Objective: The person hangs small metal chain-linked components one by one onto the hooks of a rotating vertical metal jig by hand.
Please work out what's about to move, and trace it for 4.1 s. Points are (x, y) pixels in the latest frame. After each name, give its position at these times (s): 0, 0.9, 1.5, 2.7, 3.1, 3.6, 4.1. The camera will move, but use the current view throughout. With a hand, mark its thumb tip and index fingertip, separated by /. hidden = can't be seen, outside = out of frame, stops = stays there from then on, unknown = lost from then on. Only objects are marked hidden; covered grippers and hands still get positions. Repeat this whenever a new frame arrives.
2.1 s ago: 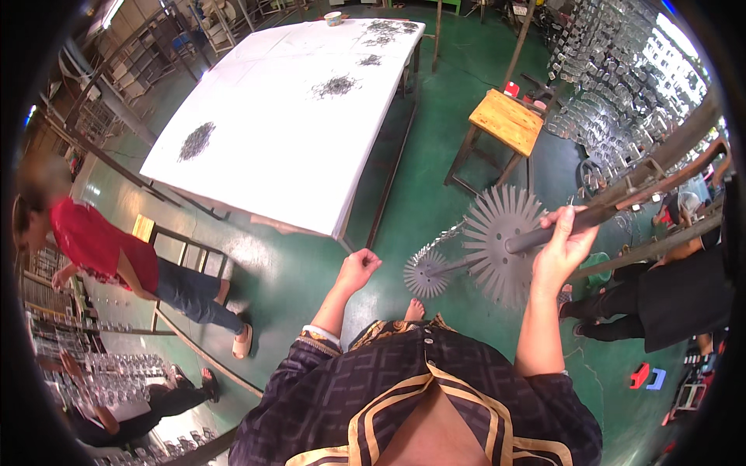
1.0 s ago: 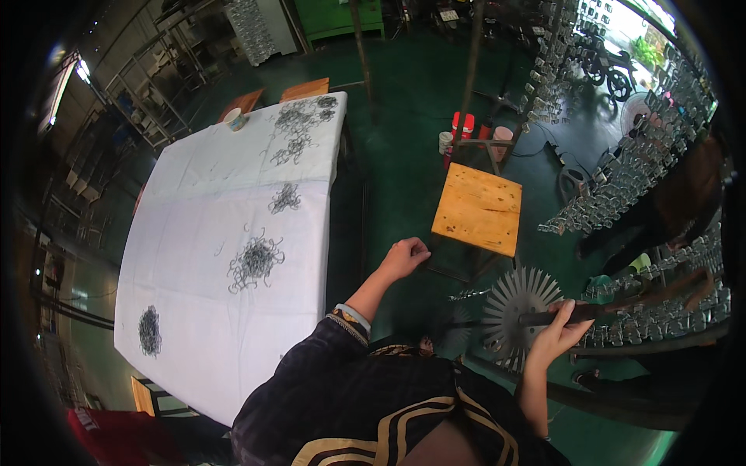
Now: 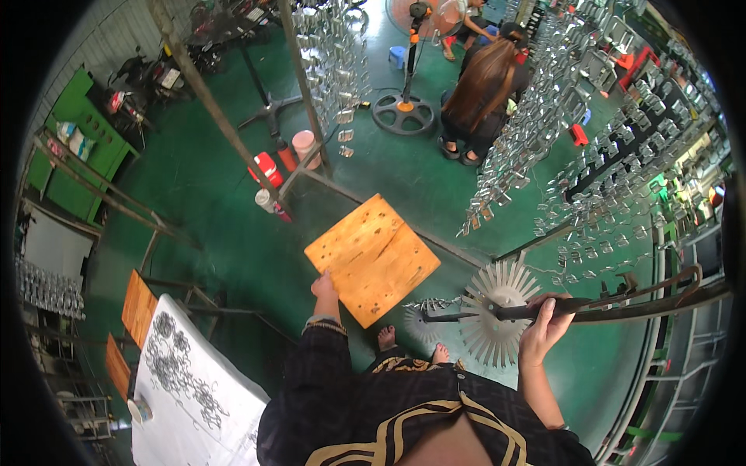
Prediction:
metal jig with toothed discs and hook: (504, 312) (512, 305) (522, 321) (518, 314) (524, 328) (526, 342) (525, 339)
wooden-topped stool: (373, 260) (275, 314) (339, 279) stops
chain of metal buckles: (439, 304) (453, 295) (454, 299) (474, 129) (485, 59) (525, 58) outside
left hand: (328, 267)/(329, 272) (248, 330)/(250, 335) (466, 303)/(466, 293) (502, 70)/(492, 63) outside outside unknown
right hand: (551, 300)/(554, 300) (563, 286)/(566, 287) (572, 300)/(575, 297) (559, 303)/(566, 304) (572, 328)/(576, 332) (573, 344)/(577, 347) (578, 342)/(581, 343)

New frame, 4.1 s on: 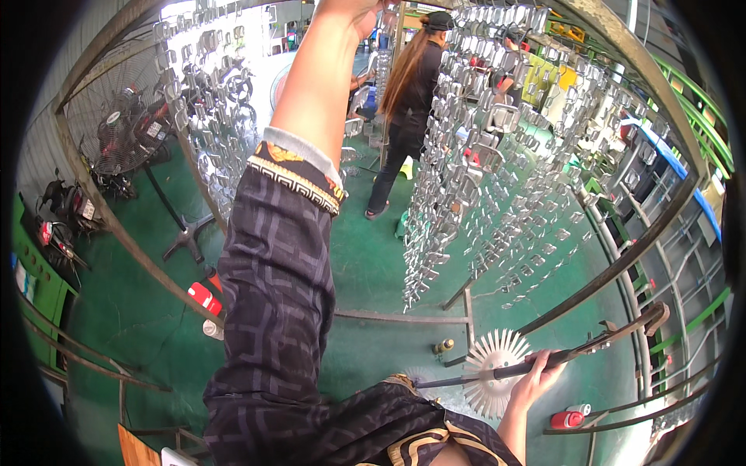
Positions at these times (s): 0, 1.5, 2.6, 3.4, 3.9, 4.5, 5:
metal jig with toothed discs and hook: (500, 373) (489, 364) stops
chain of metal buckles: hidden hidden (393, 238) (404, 260) (400, 246) (388, 177) (399, 164)
left hand: outside outside (379, 253)/(394, 256) (384, 262)/(402, 266) (383, 263)/(400, 265) (374, 44)/(382, 45) (414, 2)/(414, 6)
right hand: (548, 351)/(550, 349) (546, 341)/(544, 344) (540, 340)/(539, 341) stops

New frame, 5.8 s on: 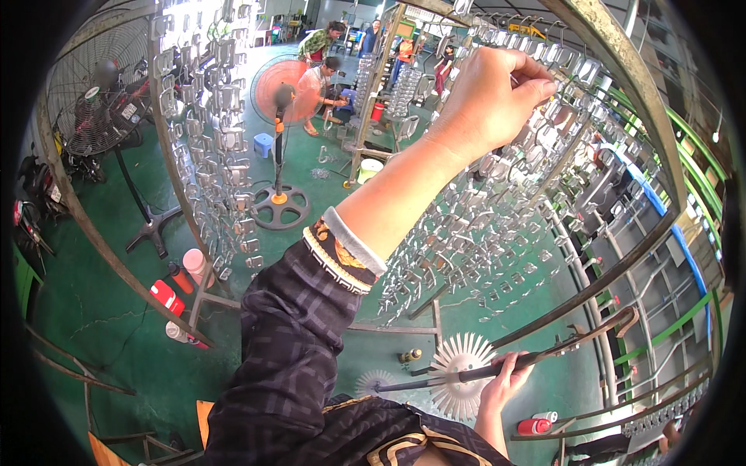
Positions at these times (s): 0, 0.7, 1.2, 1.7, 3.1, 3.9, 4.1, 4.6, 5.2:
metal jig with toothed discs and hook: (465, 375) (464, 376) (466, 377) (466, 377) (468, 373) (459, 362) (459, 363) (454, 366) (444, 369)
chain of metal buckles: (449, 198) (466, 211) (460, 215) (398, 208) (388, 245) (399, 357) (402, 362) stops
left hand: (549, 90)/(540, 87) (537, 137)/(527, 130) (520, 113)/(513, 112) (482, 37)/(479, 40) (435, 13)/(437, 12) (403, 342)/(401, 339) (408, 348)/(407, 344) stops
right hand: (516, 354)/(518, 353) (516, 354)/(518, 354) (515, 355)/(517, 354) (514, 354)/(517, 353) (513, 348)/(517, 348) (507, 339)/(510, 339) (511, 342)/(514, 341) (508, 343)/(510, 343) (499, 338)/(502, 337)

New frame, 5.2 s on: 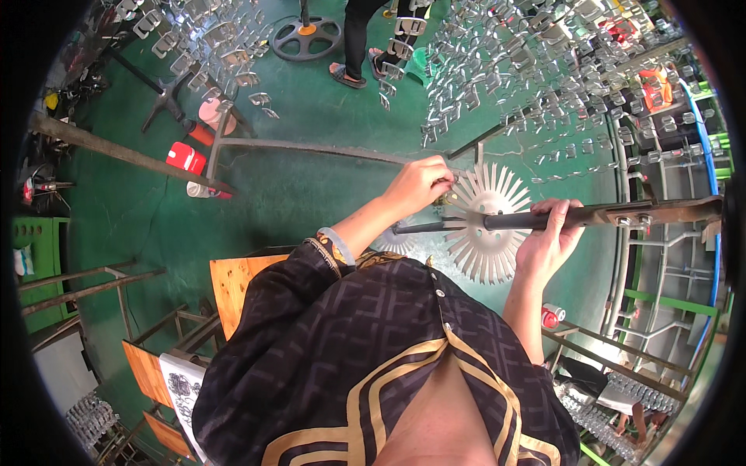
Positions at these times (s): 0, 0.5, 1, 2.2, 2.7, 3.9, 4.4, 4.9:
metal jig with toothed discs and hook: (491, 221) (485, 222) (518, 226) (536, 241) (530, 237) (546, 243) stops
chain of metal buckles: (444, 198) (416, 196) (420, 195) (448, 202) (486, 209) (553, 17) (610, 41) (655, 47)
left hand: (447, 186)/(450, 179) (423, 166)/(421, 159) (332, 190)/(330, 187) (372, 203)/(369, 198) (481, 210)/(485, 198) unknown
right hand: (565, 202)/(566, 202) (563, 205)/(563, 201) (629, 222)/(617, 209) (657, 255)/(648, 238) (636, 241)/(631, 230) (632, 237)/(628, 234) stops

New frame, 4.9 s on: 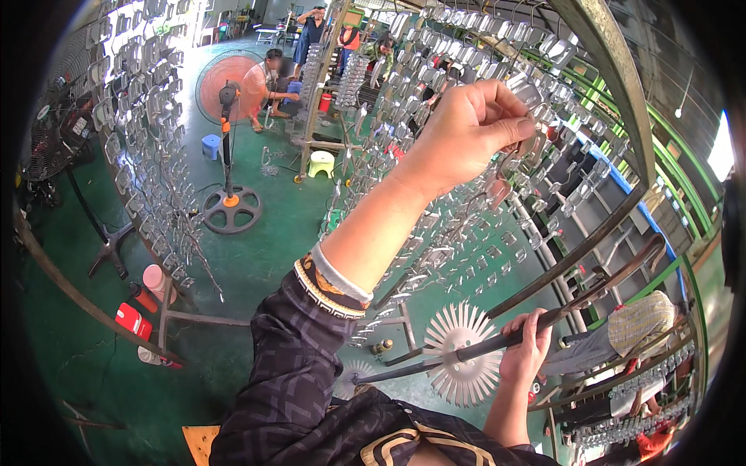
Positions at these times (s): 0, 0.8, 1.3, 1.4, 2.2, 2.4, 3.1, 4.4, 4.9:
chain of metal buckles: hidden (461, 189) (461, 212) (460, 212) (475, 181) (477, 177) (461, 200) (407, 347) (408, 349)
left hand: (529, 127)/(525, 120) (509, 105)/(503, 100) (516, 118)/(512, 112) (517, 119)/(514, 113) (532, 70)/(517, 69) (537, 67)/(527, 66) (532, 70)/(528, 66) (413, 333)/(414, 328) (414, 338)/(414, 331)

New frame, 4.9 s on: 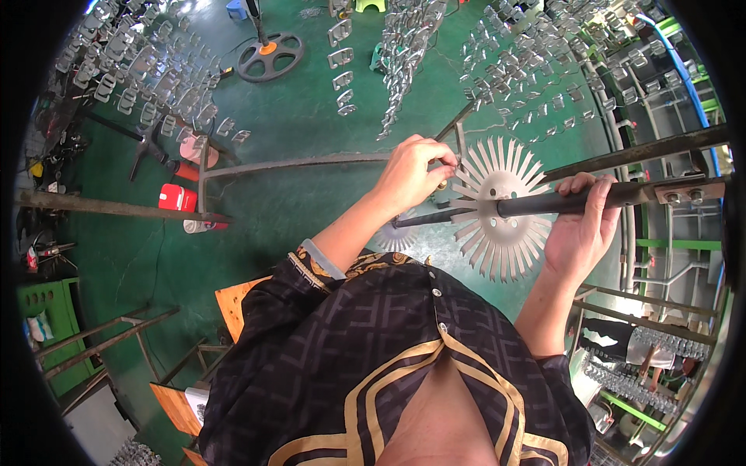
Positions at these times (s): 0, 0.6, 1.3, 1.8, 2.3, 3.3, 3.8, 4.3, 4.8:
metal jig with toothed discs and hook: (504, 207) (508, 208) (489, 216) (482, 229) (476, 223) (499, 217) (512, 221) (505, 228) (512, 224)
chain of metal buckles: (441, 186) (433, 190) (445, 195) hidden hidden hidden (468, 219) (462, 213) (469, 215)
left hand: (450, 174)/(451, 164) (448, 163)/(446, 152) (545, 213)/(551, 185) (523, 200)/(520, 193) (507, 205)/(504, 195) (494, 196)/(496, 188) (451, 174)/(453, 163) (417, 106)/(422, 95) (314, 275)/(308, 279)
right hand: (606, 182)/(598, 175) (588, 183)/(585, 178) (504, 196)/(515, 178) (484, 199)/(497, 181) (473, 201)/(478, 191) (557, 162)/(554, 159) (560, 158)/(560, 164) (560, 162)/(560, 167) (561, 163)/(560, 170)

